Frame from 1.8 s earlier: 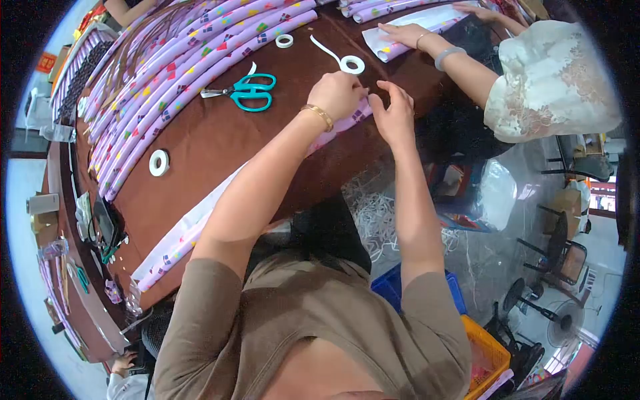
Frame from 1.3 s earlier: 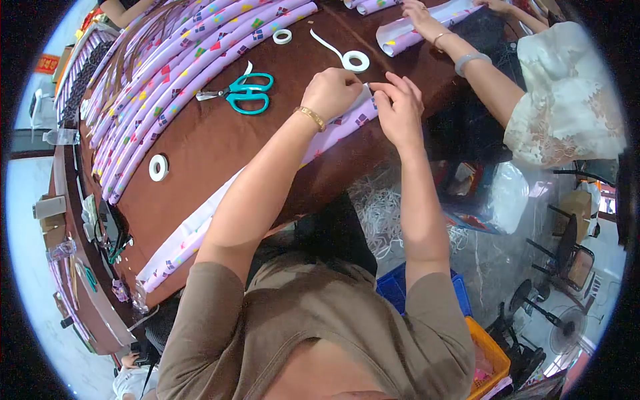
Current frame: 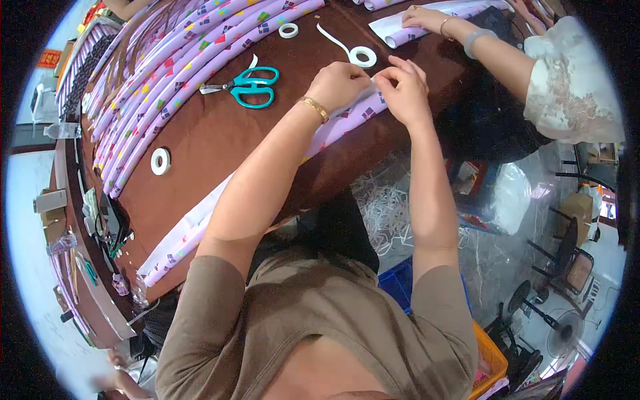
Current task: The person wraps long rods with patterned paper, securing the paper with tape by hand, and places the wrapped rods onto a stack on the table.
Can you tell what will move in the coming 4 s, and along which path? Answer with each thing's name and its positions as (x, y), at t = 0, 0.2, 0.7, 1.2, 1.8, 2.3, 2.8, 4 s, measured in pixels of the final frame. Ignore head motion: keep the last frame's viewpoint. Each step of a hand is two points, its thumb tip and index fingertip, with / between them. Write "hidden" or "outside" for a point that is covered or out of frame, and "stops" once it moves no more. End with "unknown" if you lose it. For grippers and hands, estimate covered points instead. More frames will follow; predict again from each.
purple patterned wrapping paper roll: (255, 174) (255, 173) (267, 169) (258, 176) (259, 173) (240, 186) (235, 190) (224, 202)
left hand: (367, 81)/(362, 79) (367, 83)/(360, 80) (343, 103)/(335, 98) (309, 123)/(312, 113) (305, 132)/(306, 119) (244, 173)/(250, 161) (222, 194)/(229, 184) (189, 223)/(192, 212)
right hand: (378, 78)/(382, 75) (374, 77)/(378, 78) (377, 76)/(382, 75) (378, 73)/(384, 73) (381, 72)/(388, 70) (380, 70)/(386, 69) (383, 67)/(386, 66) (387, 66)/(390, 65)

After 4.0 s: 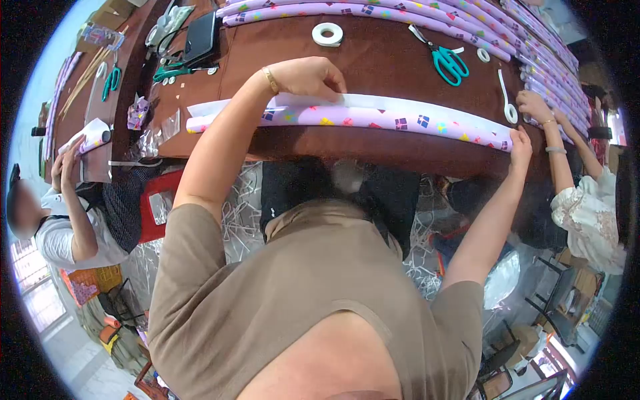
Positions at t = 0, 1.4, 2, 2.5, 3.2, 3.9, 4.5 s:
left hand: (337, 102)/(339, 96) (316, 102)/(316, 97) (382, 105)/(383, 99) (346, 104)/(348, 96) (318, 102)/(322, 97) (300, 100)/(302, 94) (256, 101)/(258, 95)
right hand: (512, 129)/(511, 129) (516, 136)/(522, 133) (519, 136)/(525, 134) (514, 131)/(515, 131) (513, 129)/(511, 130) (514, 129)/(513, 129) (514, 129)/(517, 126)

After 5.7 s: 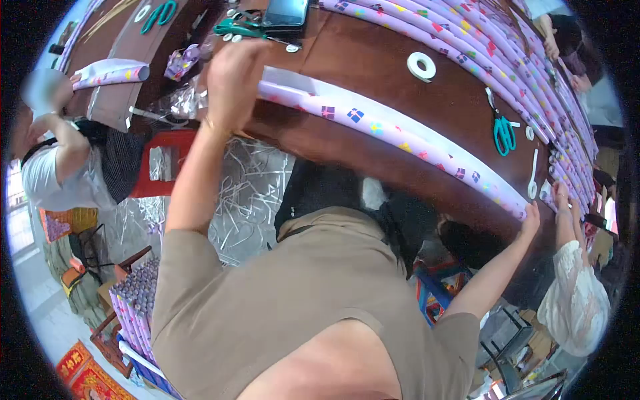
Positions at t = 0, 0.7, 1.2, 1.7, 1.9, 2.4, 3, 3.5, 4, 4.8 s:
purple patterned wrapping paper roll: (410, 140) (400, 139) (405, 136) (402, 132) (403, 132) (400, 132) (404, 151) (404, 151) (396, 136) (371, 118)
long thin brown paper strip: hidden hidden hidden hidden outside (474, 29) (415, 191) (410, 231) (408, 163) (375, 133)
left hand: (268, 59)/(270, 44) (323, 113)/(321, 93) (331, 116)/(326, 91) (333, 116)/(323, 89) (333, 117)/(323, 89) (340, 118)/(340, 94) (354, 120)/(389, 117) (409, 198)/(421, 201) (310, 106)/(302, 94) (293, 95)/(287, 84)
right hand: (528, 203)/(532, 199) (536, 211)/(542, 205) (559, 139)/(559, 138) outside/(468, 0) outside (479, 41)/(471, 20) (448, 286)/(454, 270) (413, 169)/(400, 151) (409, 111)/(402, 101) (314, 78)/(308, 76)

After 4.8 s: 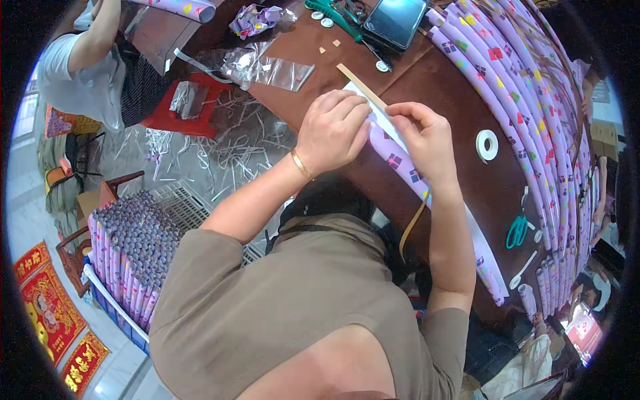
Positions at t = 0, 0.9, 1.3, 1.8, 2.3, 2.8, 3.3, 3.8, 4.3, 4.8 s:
purple patterned wrapping paper roll: (432, 195) (431, 193) (430, 193) (429, 195) (437, 193) (441, 195) (442, 196) (452, 203) (454, 208) (459, 210)
long thin brown paper strip: (425, 203) (427, 204) (425, 205) (425, 206) (439, 216) (441, 180) (441, 179) (446, 185) stops
left hand: (367, 125)/(367, 110) (366, 122)/(366, 109) (366, 123)/(365, 111) (366, 122)/(365, 109) (369, 122)/(367, 109) (369, 119)/(370, 107) (368, 119)/(370, 108) (437, 207)/(448, 194) stops
right hand: (396, 118)/(391, 112) (402, 120)/(395, 109) (401, 120)/(396, 111) (401, 120)/(396, 110) (434, 163)/(438, 145) (450, 187)/(463, 172) (448, 183)/(464, 168) (451, 185)/(472, 172) (488, 249)/(500, 236) (494, 257)/(509, 249)

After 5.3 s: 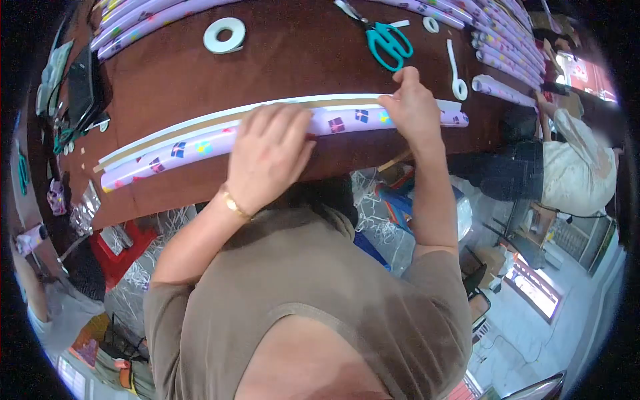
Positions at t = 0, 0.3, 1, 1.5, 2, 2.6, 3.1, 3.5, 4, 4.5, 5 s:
purple patterned wrapping paper roll: (235, 135) (246, 136) (303, 117) (304, 118) (303, 121) (308, 119) (253, 134) (247, 137) (241, 136) (244, 136) (246, 139)
long thin brown paper strip: (232, 118) (244, 116) (295, 108) (291, 110) (286, 110) (297, 109) (247, 121) (239, 125) stops
left hand: (306, 142)/(307, 111) (362, 131)/(371, 110) (367, 124)/(380, 102) (366, 123)/(378, 103) (365, 128)/(382, 104) (368, 128)/(385, 103) (344, 139)/(352, 119) (226, 159)/(216, 143) (211, 162)/(199, 154) (216, 164)/(204, 154) (217, 155)/(206, 151)
right hand: (384, 97)/(400, 80) (386, 101)/(399, 89) (465, 111)/(470, 106) (461, 109)/(468, 103) (399, 97)/(433, 54) (460, 108)/(478, 85) (399, 133)/(404, 109) (398, 131)/(402, 118) (401, 139)/(411, 134) (418, 130)/(428, 127) (397, 133)/(416, 123)

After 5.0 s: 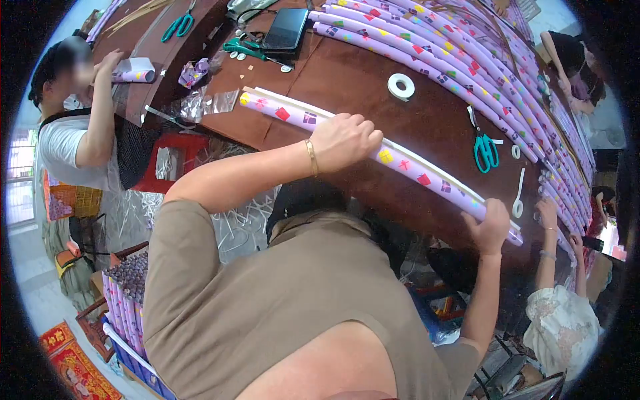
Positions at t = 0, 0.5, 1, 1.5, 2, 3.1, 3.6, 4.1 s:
purple patterned wrapping paper roll: (385, 155) (374, 171) (389, 164) (392, 157) (379, 171) (381, 167) (397, 164) (455, 172)
long thin brown paper strip: (388, 145) (379, 159) (390, 157) (387, 158) (383, 160) hidden hidden hidden
left hand: (368, 148)/(365, 140) (369, 181)/(362, 158) (372, 164)/(369, 148) (368, 155)/(373, 140) (372, 176)/(365, 158) (367, 174)/(373, 161) (382, 163)/(389, 147) (400, 159)/(396, 143)
right hand: (470, 212)/(486, 208) (456, 224)/(472, 214) (450, 208)/(461, 202) (460, 197)/(470, 194) (433, 210)/(455, 203) (441, 198)/(462, 169) (450, 188)/(472, 162) (505, 168)/(520, 164)

